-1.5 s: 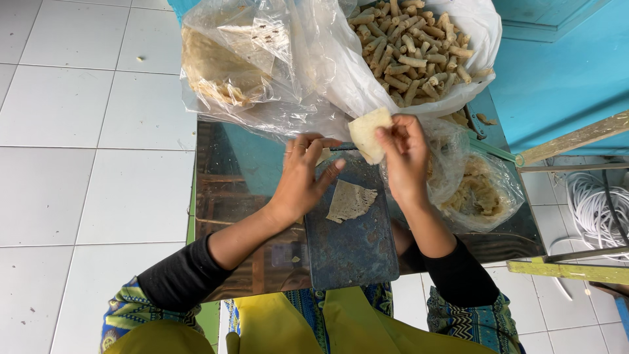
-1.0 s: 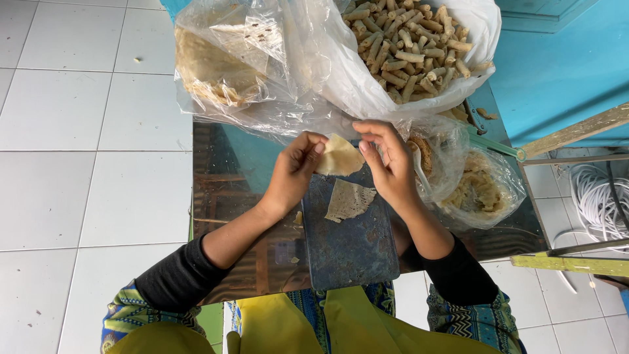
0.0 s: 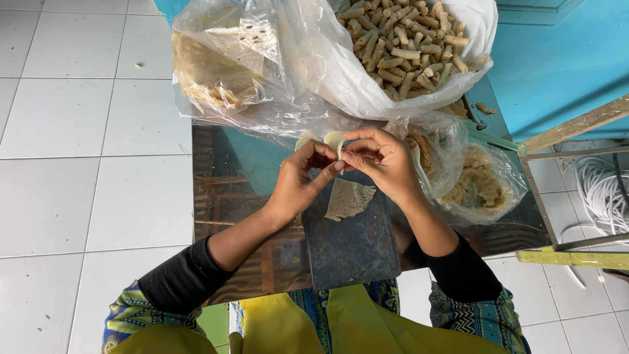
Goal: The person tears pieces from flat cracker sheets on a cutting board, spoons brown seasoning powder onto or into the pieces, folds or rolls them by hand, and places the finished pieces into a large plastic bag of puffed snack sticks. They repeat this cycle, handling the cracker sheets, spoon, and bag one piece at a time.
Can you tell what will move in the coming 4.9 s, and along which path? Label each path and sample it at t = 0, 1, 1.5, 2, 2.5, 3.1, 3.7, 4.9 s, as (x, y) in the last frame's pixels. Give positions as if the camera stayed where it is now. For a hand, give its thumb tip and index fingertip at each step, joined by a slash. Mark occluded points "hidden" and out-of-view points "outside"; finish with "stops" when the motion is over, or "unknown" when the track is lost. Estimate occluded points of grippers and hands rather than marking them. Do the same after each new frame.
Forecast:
pale triangular cracker sheet piece: (335, 144) (338, 161) (340, 160) (327, 152) (330, 153) (326, 146) (335, 162) (350, 150)
left hand: (339, 167)/(333, 159) (330, 158)/(332, 159) (331, 157)/(336, 157) (320, 147)/(329, 152) (332, 159)/(331, 157) (333, 162)/(331, 158) (332, 166)/(329, 161) (321, 152)/(317, 158)
right hand: (349, 155)/(347, 137) (341, 155)/(348, 143) (345, 152)/(354, 140) (333, 167)/(341, 155) (341, 157)/(350, 144) (339, 160)/(350, 140) (342, 160)/(346, 138) (375, 136)/(376, 118)

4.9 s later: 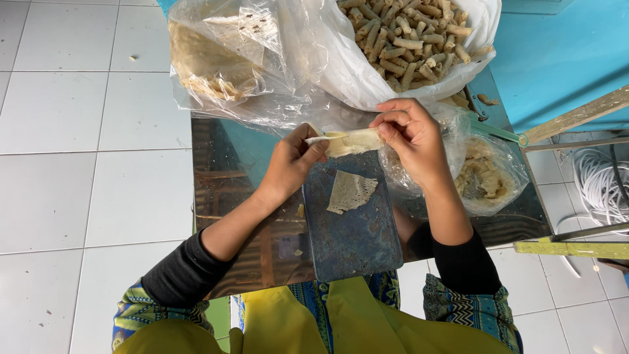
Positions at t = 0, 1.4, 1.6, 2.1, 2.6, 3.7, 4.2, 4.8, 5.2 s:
pale triangular cracker sheet piece: (354, 143) (366, 214) (367, 216) (367, 215) (368, 221) (369, 235) (371, 234) (368, 233) (365, 231)
lacy perforated cracker sheet piece: (350, 191) (350, 191) (350, 191) (359, 194) (351, 183) (345, 177) stops
left hand: (324, 144)/(320, 150) (310, 162)/(319, 139) (333, 194)/(343, 193) (354, 212)/(346, 195) (345, 189)/(342, 158) (354, 235)/(344, 222) (356, 232)/(348, 220) (351, 230)/(347, 213) (350, 229)/(346, 209)
right hand: (379, 127)/(380, 110) (389, 215)/(387, 205) (391, 216)/(388, 206) (381, 225)/(388, 207) (386, 227)/(393, 208) (486, 203)/(487, 195) (496, 206)/(475, 189) (491, 207)/(470, 196) (389, 224)/(365, 212)

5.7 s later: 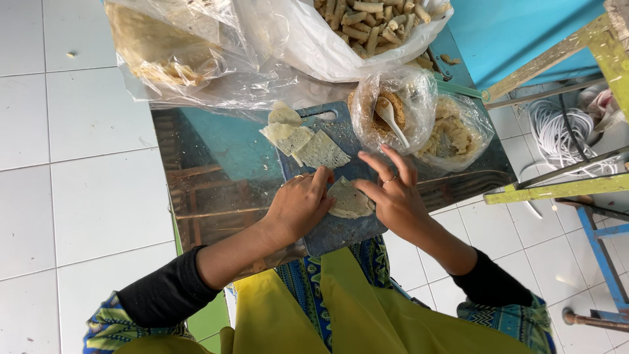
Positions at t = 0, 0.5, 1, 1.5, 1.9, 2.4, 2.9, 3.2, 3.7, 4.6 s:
right hand: (377, 186)/(360, 187) (374, 191)/(362, 185) (363, 198)/(334, 193) (379, 194)/(345, 188) (366, 182)/(338, 178) (393, 190)/(373, 186) (464, 151)/(445, 130) (461, 152)/(439, 138) (464, 150)/(444, 145) (442, 144)/(443, 142)

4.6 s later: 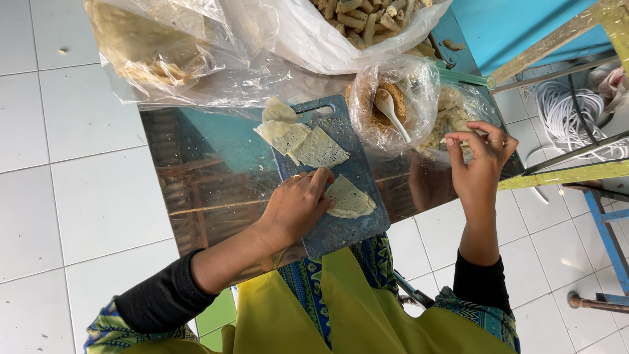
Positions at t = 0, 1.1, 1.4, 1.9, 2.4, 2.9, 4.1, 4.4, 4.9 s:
left hand: (333, 202)/(329, 181) (329, 201)/(324, 178) (328, 202)/(324, 179) (326, 205)/(321, 181) (329, 207)/(321, 183) (328, 207)/(318, 184) (330, 208)/(319, 201) (329, 206)/(321, 198) (330, 207)/(320, 189)
right hand: (445, 140)/(447, 138) (370, 199)/(349, 189) (370, 199)/(346, 183) (352, 207)/(330, 189) (382, 192)/(348, 191) (373, 200)/(348, 189) (376, 206)/(349, 212) (412, 162)/(403, 147) (417, 124)/(417, 116)

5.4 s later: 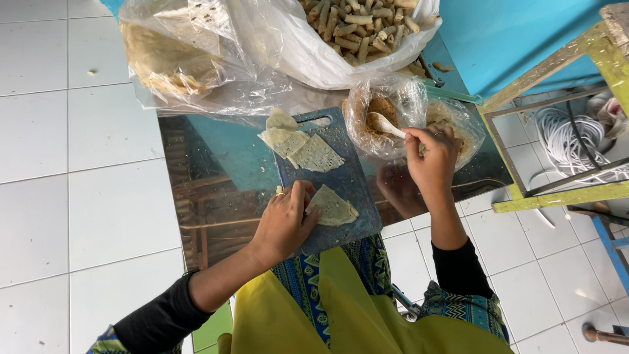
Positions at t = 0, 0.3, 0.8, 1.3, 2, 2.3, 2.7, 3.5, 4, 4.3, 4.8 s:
pale triangular cracker sheet piece: (331, 206) (336, 209) (332, 206) (328, 203) (330, 201) (327, 197) (320, 195) (321, 192) stops
white plastic spoon: (385, 126) (389, 127) (380, 153) (344, 205) (386, 115) stops
left hand: (317, 212)/(309, 192) (321, 211)/(314, 190) (321, 213)/(311, 187) (319, 220)/(309, 187) (317, 220)/(311, 186) (310, 217)/(310, 197) (308, 214)/(310, 207) (307, 213)/(310, 206) (314, 202)/(310, 196) (314, 201)/(311, 193) (318, 198)/(310, 192)
right hand: (407, 136)/(404, 132) (416, 137)/(413, 133) (413, 163)/(410, 157) (373, 211)/(370, 204) (399, 141)/(418, 119) (345, 212)/(355, 199) (326, 214)/(336, 201) (318, 217)/(322, 203) (327, 205)/(326, 197) (329, 202)/(327, 195) (327, 200)/(334, 194)

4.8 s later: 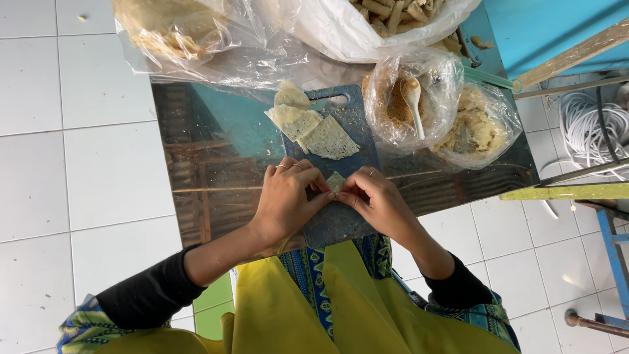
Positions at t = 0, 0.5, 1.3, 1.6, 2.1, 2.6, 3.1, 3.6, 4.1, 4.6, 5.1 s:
small pale cracker sheet piece: (291, 96) (291, 96) (291, 96) (291, 96) (291, 96) (291, 96) (291, 96) (292, 103) (306, 108) (296, 103) (295, 111)
left hand: (331, 197)/(322, 190) (319, 207)/(328, 193) (328, 189)/(324, 183) (328, 177)/(317, 161) (322, 159)/(316, 137) (289, 122)/(271, 105) (274, 100)/(263, 100) (288, 103)/(277, 101) (304, 118)/(298, 110) (290, 111)/(290, 102) (288, 108)/(293, 104)
right hand: (341, 199)/(348, 192) (344, 203)/(342, 192) (345, 187)/(346, 179) (350, 183)/(341, 175) (385, 127)/(391, 117) (319, 94)/(322, 90) (309, 98)/(311, 92) (300, 96)/(302, 90) (308, 105)/(299, 89) (326, 113)/(334, 111) (331, 132)/(333, 112)

